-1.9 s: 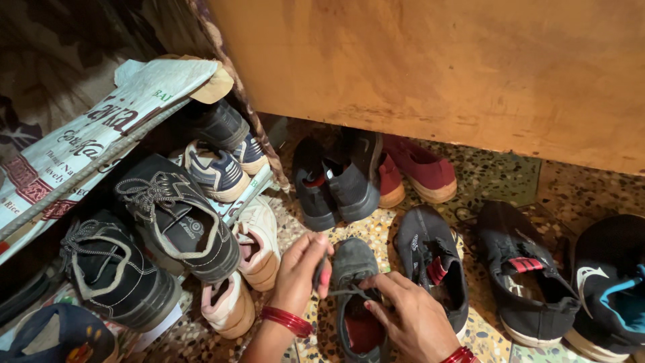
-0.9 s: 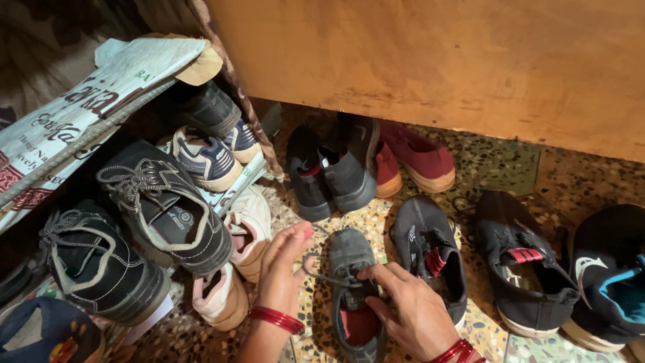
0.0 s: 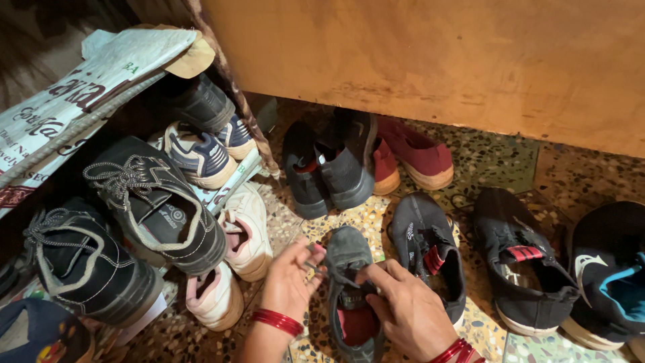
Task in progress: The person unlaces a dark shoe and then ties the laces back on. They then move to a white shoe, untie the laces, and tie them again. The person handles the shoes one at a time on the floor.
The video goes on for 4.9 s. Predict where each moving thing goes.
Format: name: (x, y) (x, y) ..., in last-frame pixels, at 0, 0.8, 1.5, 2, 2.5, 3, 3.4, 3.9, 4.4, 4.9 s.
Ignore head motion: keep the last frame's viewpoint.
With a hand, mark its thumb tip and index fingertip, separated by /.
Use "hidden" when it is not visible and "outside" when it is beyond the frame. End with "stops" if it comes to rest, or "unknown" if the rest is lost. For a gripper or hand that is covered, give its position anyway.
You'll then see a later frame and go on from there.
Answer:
left hand: (298, 243)/(303, 250) (327, 267)/(297, 247) (349, 284)/(343, 272) (330, 266)/(331, 266) (339, 268)/(338, 268) (330, 249)/(333, 253) (339, 264)/(335, 265) (310, 243)/(316, 246) (343, 273)/(332, 267) (335, 260)/(328, 261)
right hand: (371, 300)/(362, 277) (409, 245)/(401, 255) (370, 299)/(372, 267) (370, 297)/(373, 262) (369, 300)/(373, 263) (371, 297)/(374, 264) (371, 298)/(375, 262) (372, 297)/(372, 260) (370, 295)/(378, 256) (371, 296)/(376, 255)

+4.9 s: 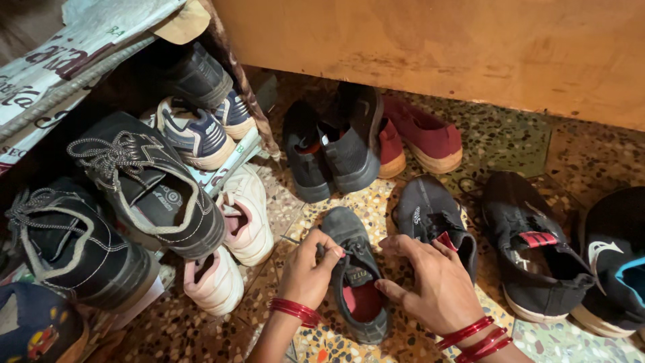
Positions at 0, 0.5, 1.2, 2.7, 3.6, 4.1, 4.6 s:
left hand: (339, 248)/(332, 250) (340, 252)/(341, 247) (350, 255)/(351, 250) (349, 250)/(352, 245) (337, 239)/(338, 219) (349, 252)/(350, 256) (334, 240)/(338, 247)
right hand: (379, 285)/(384, 243) (383, 284)/(367, 242) (383, 258)/(384, 254) (385, 247)/(396, 254) (392, 243)/(391, 248) (393, 244)/(390, 244) (381, 266)/(384, 243)

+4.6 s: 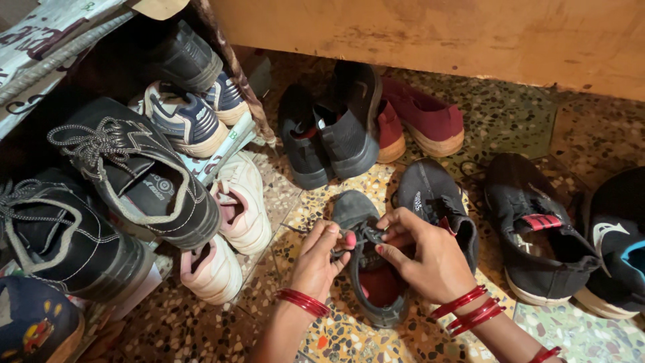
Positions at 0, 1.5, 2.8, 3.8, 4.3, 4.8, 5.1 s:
dark grey lace-up shoe with red insole: (369, 258) (371, 261) (364, 263) (359, 259) (360, 260) (354, 261) (354, 261)
left hand: (333, 226)/(337, 233) (362, 263)/(350, 239) (356, 261)/(350, 236) (371, 237)/(354, 244) (357, 219)/(377, 229) (345, 250)/(338, 236) (342, 249)/(338, 241)
right hand: (381, 251)/(385, 228) (387, 255)/(372, 234) (392, 273)/(391, 273) (366, 274)/(371, 239) (367, 263)/(369, 251) (379, 233)/(375, 253) (385, 230)/(375, 249)

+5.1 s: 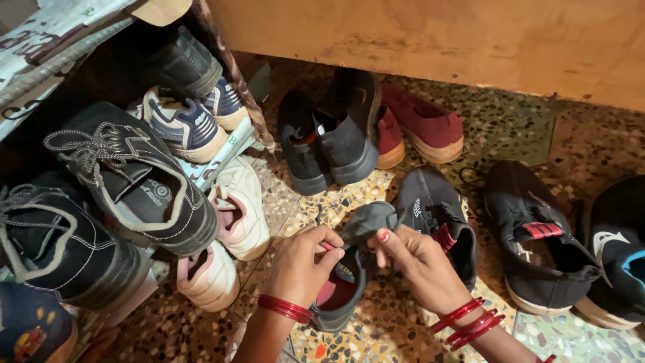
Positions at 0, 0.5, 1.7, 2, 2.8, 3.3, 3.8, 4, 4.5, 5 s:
dark grey lace-up shoe with red insole: (352, 265) (352, 264) (363, 272) (361, 274) (364, 274) (361, 275) stops
left hand: (339, 253)/(335, 245) (346, 247)/(344, 236) (358, 243)/(352, 243) (351, 233)/(356, 246) (358, 268)/(372, 240) (343, 262)/(352, 243) (357, 260)/(348, 251) (355, 266)/(341, 253) (354, 264)/(340, 242) (354, 260)/(347, 251)
right hand: (383, 234)/(373, 254) (373, 255)/(377, 238) (381, 261)/(379, 233) (378, 264)/(372, 237) (377, 260)/(372, 230) (387, 258)/(395, 252) (402, 223)/(394, 233) (383, 244)/(394, 269) (404, 246)/(398, 256) (380, 285)/(391, 274)

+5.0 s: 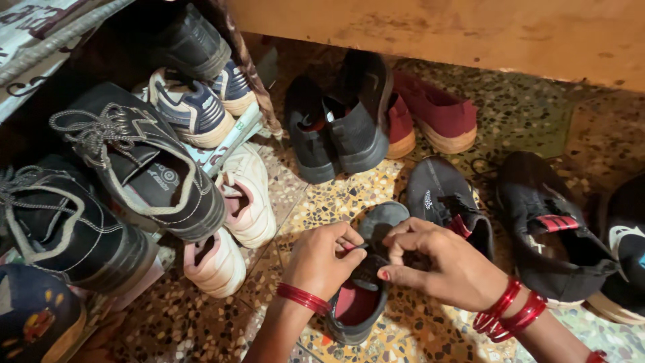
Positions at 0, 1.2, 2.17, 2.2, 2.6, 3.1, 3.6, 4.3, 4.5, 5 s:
dark grey lace-up shoe with red insole: (368, 272) (375, 273) (376, 273) (377, 274) (382, 274) (375, 274) (367, 271) (367, 271) (366, 272) (373, 266)
left hand: (364, 253)/(357, 243) (362, 255)/(356, 242) (360, 252)/(363, 238) (359, 252)/(362, 238) (376, 256)/(382, 239) (364, 249)/(365, 236) (358, 252)/(355, 241) (359, 251)/(353, 242) (361, 249)/(355, 242) (355, 236)/(354, 230)
right hand: (392, 279)/(403, 268) (394, 259)/(401, 261) (384, 263)/(385, 256) (386, 260)/(386, 253) (435, 194)/(432, 201) (449, 179)/(445, 183) (403, 250)/(397, 223) (412, 227)/(427, 175) (374, 262)/(392, 199) (394, 254)/(397, 240)

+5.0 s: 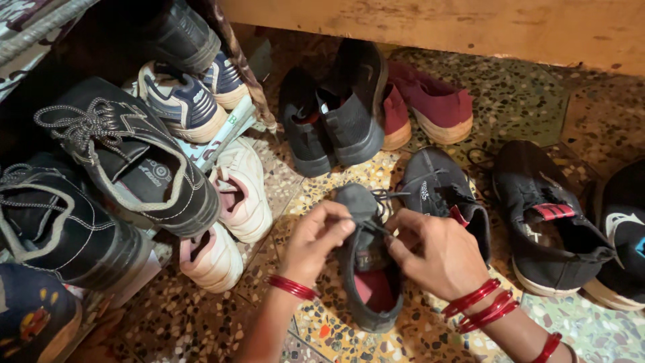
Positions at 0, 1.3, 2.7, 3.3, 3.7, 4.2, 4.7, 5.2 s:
left hand: (350, 227)/(348, 220) (373, 238)/(363, 225) (371, 232)/(360, 227) (322, 202)/(331, 208) (374, 236)/(354, 213) (354, 228)/(361, 223) (367, 234)/(366, 227) (377, 242)/(372, 239)
right hand: (388, 243)/(392, 229) (384, 235)/(406, 206) (385, 238)/(391, 217) (388, 237)/(390, 218) (393, 235)/(390, 217) (395, 229)/(402, 218) (393, 232)/(393, 217) (390, 236)/(390, 218)

